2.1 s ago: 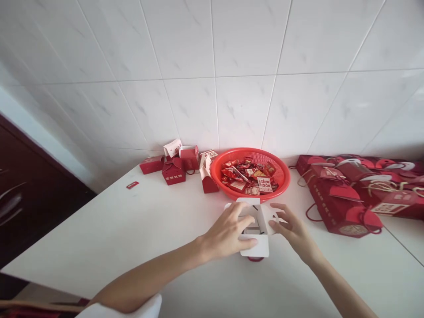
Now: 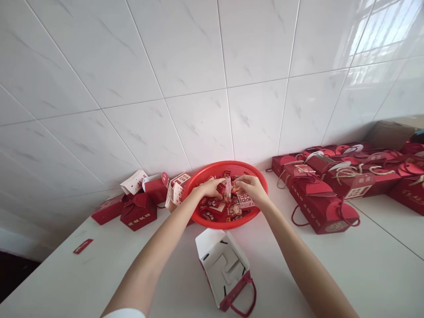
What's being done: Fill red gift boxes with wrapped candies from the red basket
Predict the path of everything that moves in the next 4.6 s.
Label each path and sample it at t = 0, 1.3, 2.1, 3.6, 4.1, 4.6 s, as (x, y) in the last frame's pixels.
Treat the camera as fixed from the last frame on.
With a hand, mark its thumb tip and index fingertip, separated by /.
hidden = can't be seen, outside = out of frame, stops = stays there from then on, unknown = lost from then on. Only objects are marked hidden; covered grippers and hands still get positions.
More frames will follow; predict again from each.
left hand: (222, 199)/(226, 181) (237, 182)/(233, 183) (249, 206)/(248, 194) unknown
right hand: (235, 183)/(235, 184) (235, 179)/(237, 181) (241, 178)/(242, 177) (239, 179)/(240, 176) (245, 176)/(244, 171) (243, 179)/(244, 173)

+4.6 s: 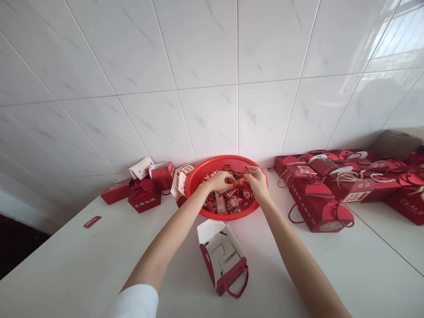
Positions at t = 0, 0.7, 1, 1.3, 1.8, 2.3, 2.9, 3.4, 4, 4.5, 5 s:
handful of red wrapped candies: hidden hidden hidden hidden hidden (243, 177) (244, 178) (245, 177) (248, 175) (250, 171) (253, 173)
left hand: (231, 189)/(234, 185) (231, 188)/(232, 183) (237, 178)/(235, 173) (235, 175)/(233, 173) (238, 173)/(233, 174) (236, 171)/(233, 179) (242, 201)/(239, 193) (226, 176)/(227, 167) (245, 204)/(245, 188) (236, 189)/(237, 185) (250, 199)/(253, 191)
right hand: (245, 174)/(246, 168) (244, 175)/(245, 169) (239, 179)/(239, 171) (236, 181)/(236, 178) (234, 176)/(243, 182) (242, 170)/(244, 176) (243, 170)/(245, 175) (243, 170)/(246, 174) (247, 170)/(250, 171) (249, 168)/(253, 171) (252, 168)/(255, 170)

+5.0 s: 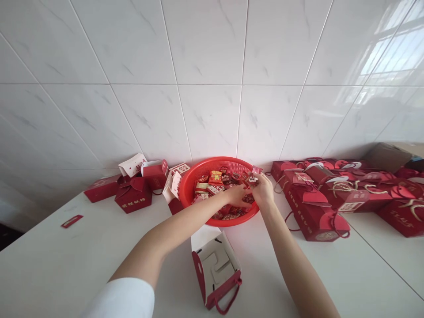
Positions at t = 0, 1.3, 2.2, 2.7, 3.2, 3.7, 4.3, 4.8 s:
handful of red wrapped candies: (252, 178) (249, 178) (259, 178) (257, 178) (247, 175) (247, 176) (244, 175) (248, 175)
left hand: (247, 203)/(250, 195) (231, 176)/(245, 167) (237, 188)/(232, 191) (247, 192)/(248, 181) unknown

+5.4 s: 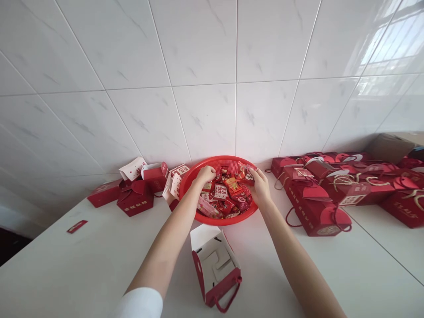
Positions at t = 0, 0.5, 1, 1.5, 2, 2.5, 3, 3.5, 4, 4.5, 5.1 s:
left hand: (215, 177)/(217, 177) (220, 184)/(219, 177) (219, 182)/(218, 182) (226, 182)/(219, 182) (233, 178)/(231, 178) (227, 176)/(231, 175) (224, 177)/(227, 176) (225, 202)/(224, 195) (224, 187)/(227, 181) (223, 172)/(226, 166) (221, 170)/(217, 175)

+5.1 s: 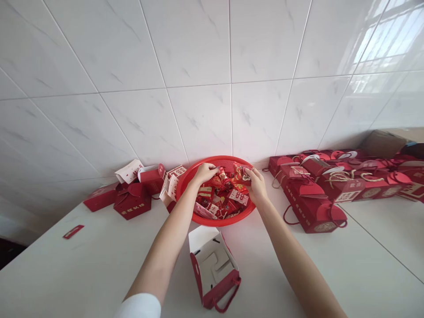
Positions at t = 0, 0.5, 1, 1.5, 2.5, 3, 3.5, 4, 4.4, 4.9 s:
handful of red wrapped candies: (240, 176) (240, 175) (238, 175) (228, 177) (232, 178) stops
left hand: (219, 171)/(215, 175) (219, 166)/(221, 169) (220, 165)/(223, 166) (218, 167)/(222, 169) (223, 205)/(232, 200) (226, 212)/(231, 215) (201, 192)/(214, 187) (208, 197)/(216, 197) (210, 206)/(213, 207) unknown
right hand: (244, 168)/(247, 172) (244, 168)/(246, 172) (243, 168)/(246, 172) (235, 169)/(235, 170) (240, 171)/(244, 173) stops

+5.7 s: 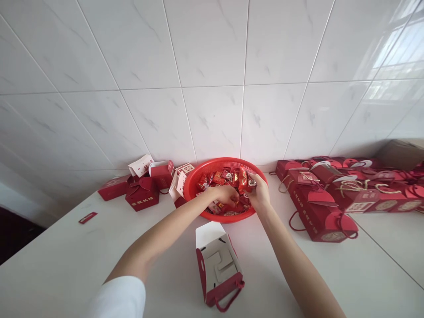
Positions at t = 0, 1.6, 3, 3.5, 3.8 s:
red gift box with white interior and rope handle: (219, 263) (224, 254) (223, 249) (226, 259) (226, 258)
handful of red wrapped candies: (241, 180) (217, 236) (218, 262) hidden hidden
left hand: (234, 206)/(234, 207) (203, 251)/(215, 234) (204, 256)/(217, 222) (214, 277)/(210, 275) (211, 260)/(213, 246)
right hand: (248, 173)/(252, 177) (218, 231)/(224, 232) (232, 242)/(228, 240) (237, 261)/(240, 245) (233, 261)/(232, 244)

